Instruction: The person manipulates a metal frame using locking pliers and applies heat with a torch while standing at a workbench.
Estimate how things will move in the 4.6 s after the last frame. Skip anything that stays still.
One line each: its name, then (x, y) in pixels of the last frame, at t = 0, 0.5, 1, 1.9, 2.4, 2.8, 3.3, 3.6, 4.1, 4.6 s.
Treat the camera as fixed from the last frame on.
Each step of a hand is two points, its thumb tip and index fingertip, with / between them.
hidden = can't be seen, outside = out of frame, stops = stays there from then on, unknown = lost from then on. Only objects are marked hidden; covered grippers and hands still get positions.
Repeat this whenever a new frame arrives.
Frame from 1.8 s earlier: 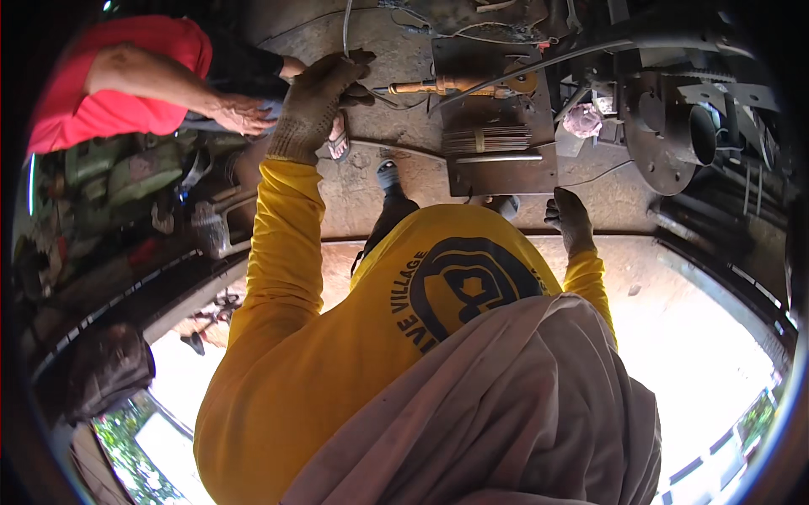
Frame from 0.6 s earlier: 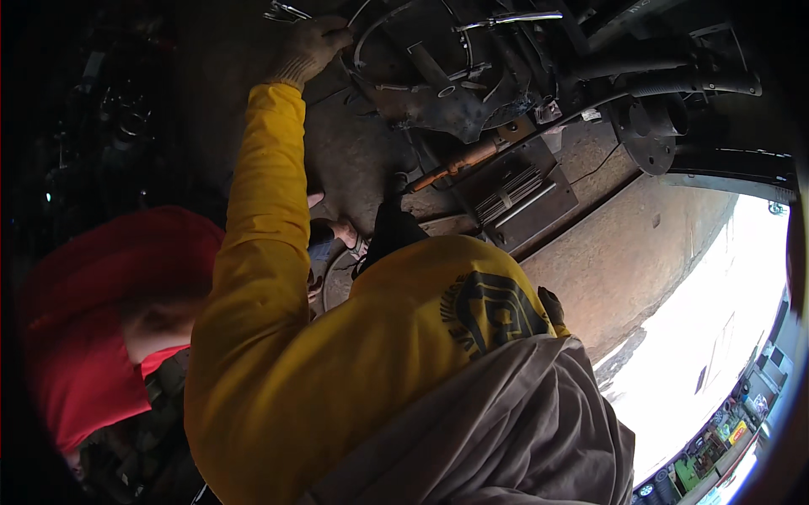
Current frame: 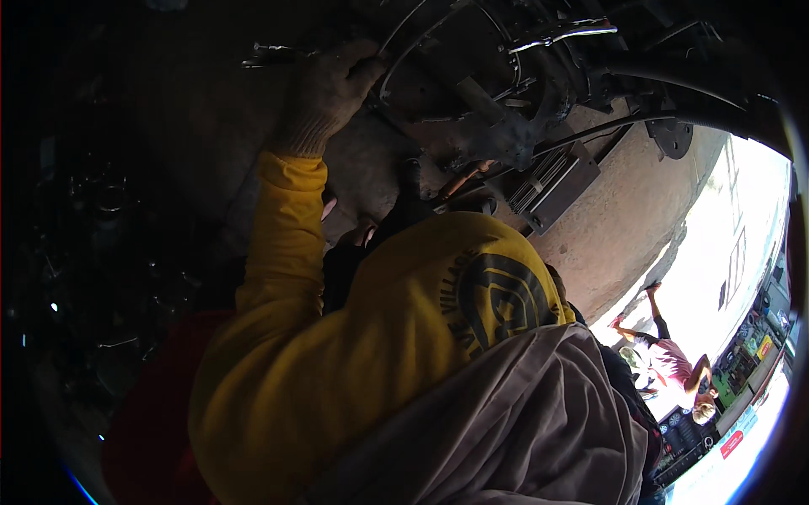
curved metal rod: (403, 21) (419, 28) (423, 25) (429, 24) (424, 28) (429, 24) (427, 25) (422, 24) (399, 56) (397, 61)
left hand: (372, 73)/(383, 59) (390, 71)/(392, 65) (378, 69)/(387, 64) (375, 67)/(379, 63) (373, 62)/(380, 60) (373, 62)/(384, 58) (370, 65)/(385, 60) (370, 68)/(380, 64) (372, 91)/(373, 84) (365, 101)/(368, 92)
right hand: (543, 266)/(539, 269) (541, 265)/(539, 268) (525, 260)/(524, 262) (526, 247)/(520, 251) (524, 248)/(518, 252) (524, 249)/(517, 252) (525, 243)/(517, 250) (507, 188)/(497, 170) (431, 35)/(428, 22) (436, 27)/(408, 8)

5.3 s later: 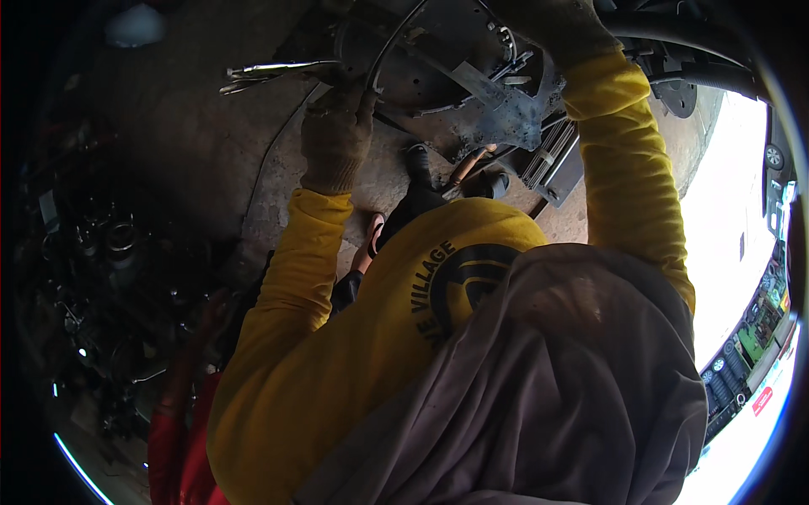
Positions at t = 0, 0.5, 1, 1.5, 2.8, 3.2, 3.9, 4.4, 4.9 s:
curved metal rod: (396, 35) (398, 30) (392, 44) (388, 49) (393, 42) (399, 33) (380, 51) stops
right hand: outside outside (420, 19)/(418, 4) (419, 17)/(421, 10) (422, 10)/outside outside (387, 5)/outside (394, 7)/outside (406, 10)/outside

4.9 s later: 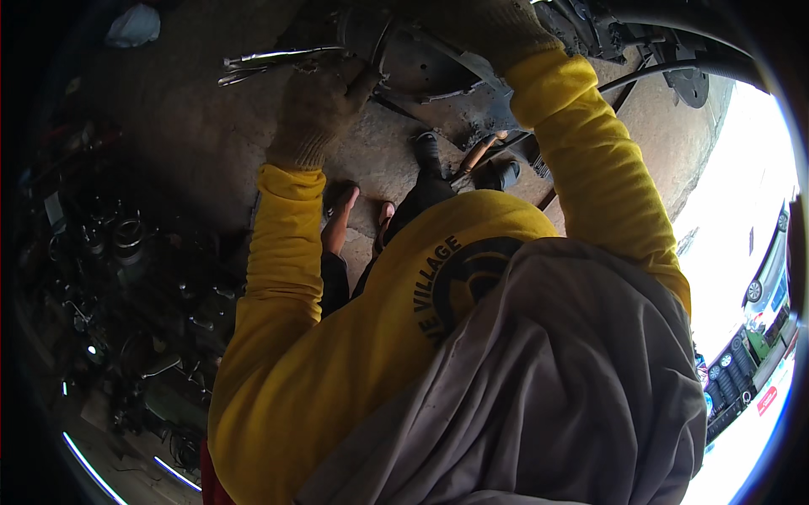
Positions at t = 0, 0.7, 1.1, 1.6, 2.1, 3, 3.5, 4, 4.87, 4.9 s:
left hand: (379, 77)/(366, 73) (383, 75)/(366, 73) (367, 85)/(375, 71) (371, 84)/(380, 70) (366, 82)/(373, 71) (362, 91)/(364, 82) (355, 81)/(362, 74) (365, 80)/(381, 63) (370, 75)/(372, 66) (371, 73)/(372, 65)
right hand: outside outside (426, 6)/outside (417, 5)/outside (418, 11)/(423, 5) (410, 7)/(422, 4) (410, 3)/(420, 5) (412, 7)/(422, 4) (403, 1)/(412, 1) (404, 1)/(412, 1)

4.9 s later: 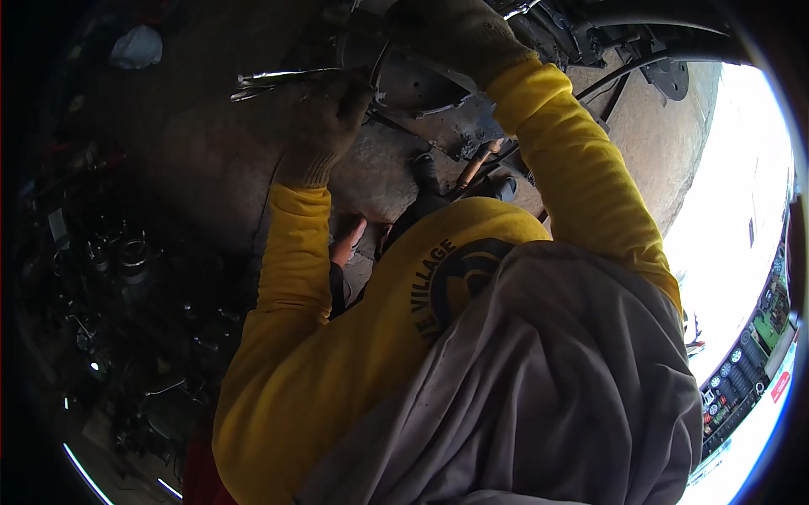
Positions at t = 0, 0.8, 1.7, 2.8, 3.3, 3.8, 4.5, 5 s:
curved metal rod: (382, 56) (384, 48) (391, 21) (415, 35) stops
left hand: (369, 92)/(369, 84) (372, 86)/(375, 63) (360, 73)/(360, 68) (463, 108)/(458, 95) (473, 119)/(469, 109) (482, 127)/(473, 117) (488, 116)/(482, 101) (470, 123)/(479, 109)
right hand: (396, 23)/(403, 23) (398, 25)/(406, 23) (565, 173)/(570, 158) (541, 168)/(539, 160) (491, 192)/(487, 193) (469, 215)/(471, 218) (467, 233)/(466, 237) (462, 241)/(458, 242)

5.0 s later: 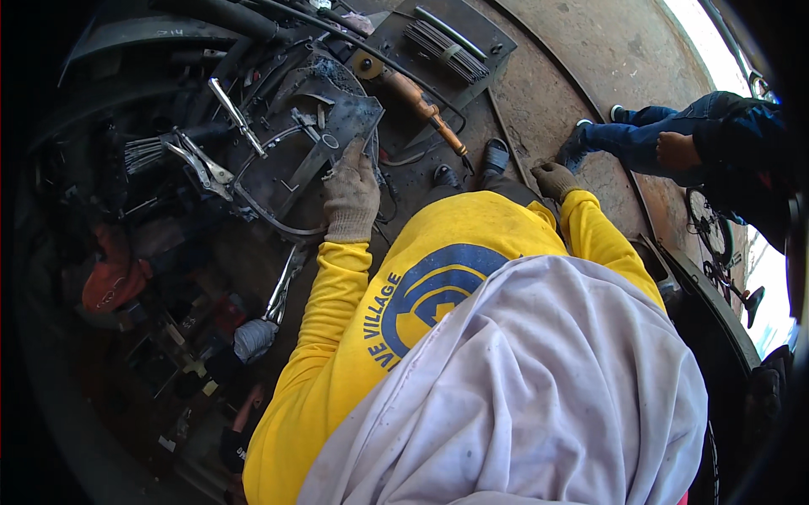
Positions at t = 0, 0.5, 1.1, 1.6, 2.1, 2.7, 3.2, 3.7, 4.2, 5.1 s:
thin welding electrode: hidden hidden hidden hidden hidden hidden hidden (392, 104) (396, 85) hidden
left hand: (366, 156)/(359, 142) (363, 155)/(355, 138) (365, 150)/(360, 137) (344, 148)/(339, 138) (356, 134)/(352, 120) (365, 112)/(360, 99) (349, 145)/(345, 131) (384, 118)/(372, 114) (389, 103)/(380, 106) (409, 105)/(407, 93)
right hand: (532, 168)/(536, 171) (528, 172)/(535, 173) (530, 182)/(536, 185) (526, 179)/(532, 180) (528, 171)/(534, 175) (529, 196)/(532, 205) (533, 184)/(537, 186) (543, 170)/(549, 174) (536, 152)/(540, 156) (515, 146)/(519, 147)

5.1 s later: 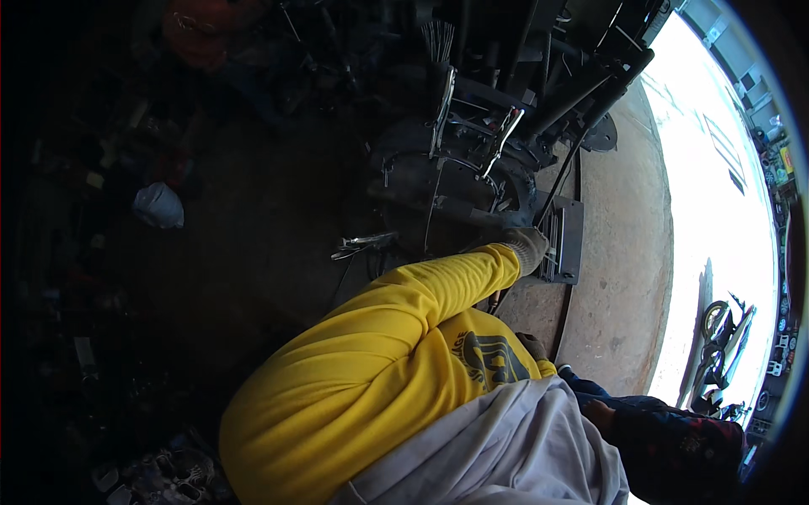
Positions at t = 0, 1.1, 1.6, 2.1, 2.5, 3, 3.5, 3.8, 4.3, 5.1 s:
thin welding electrode: hidden (503, 267) (497, 261) (498, 262) (499, 266) (498, 267) (496, 265) (495, 264) (506, 271) (475, 295)
left hand: (529, 255)/(532, 248) (478, 268)/(479, 261) (478, 263)/(476, 256) (480, 266)/(475, 260) (479, 268)/(475, 263) (479, 269)/(476, 261) (478, 266)/(473, 259) (478, 266)/(474, 259) (478, 273)/(478, 266) (452, 301)/(459, 289)
right hand: (516, 332)/(515, 334) (499, 337)/(501, 343) (495, 342)/(495, 347) (488, 344)/(492, 349) (482, 352)/(485, 359) (480, 353)/(483, 358) (480, 351)/(485, 356) (479, 352)/(483, 357) (482, 354)/(483, 357) (486, 315)/(487, 321)

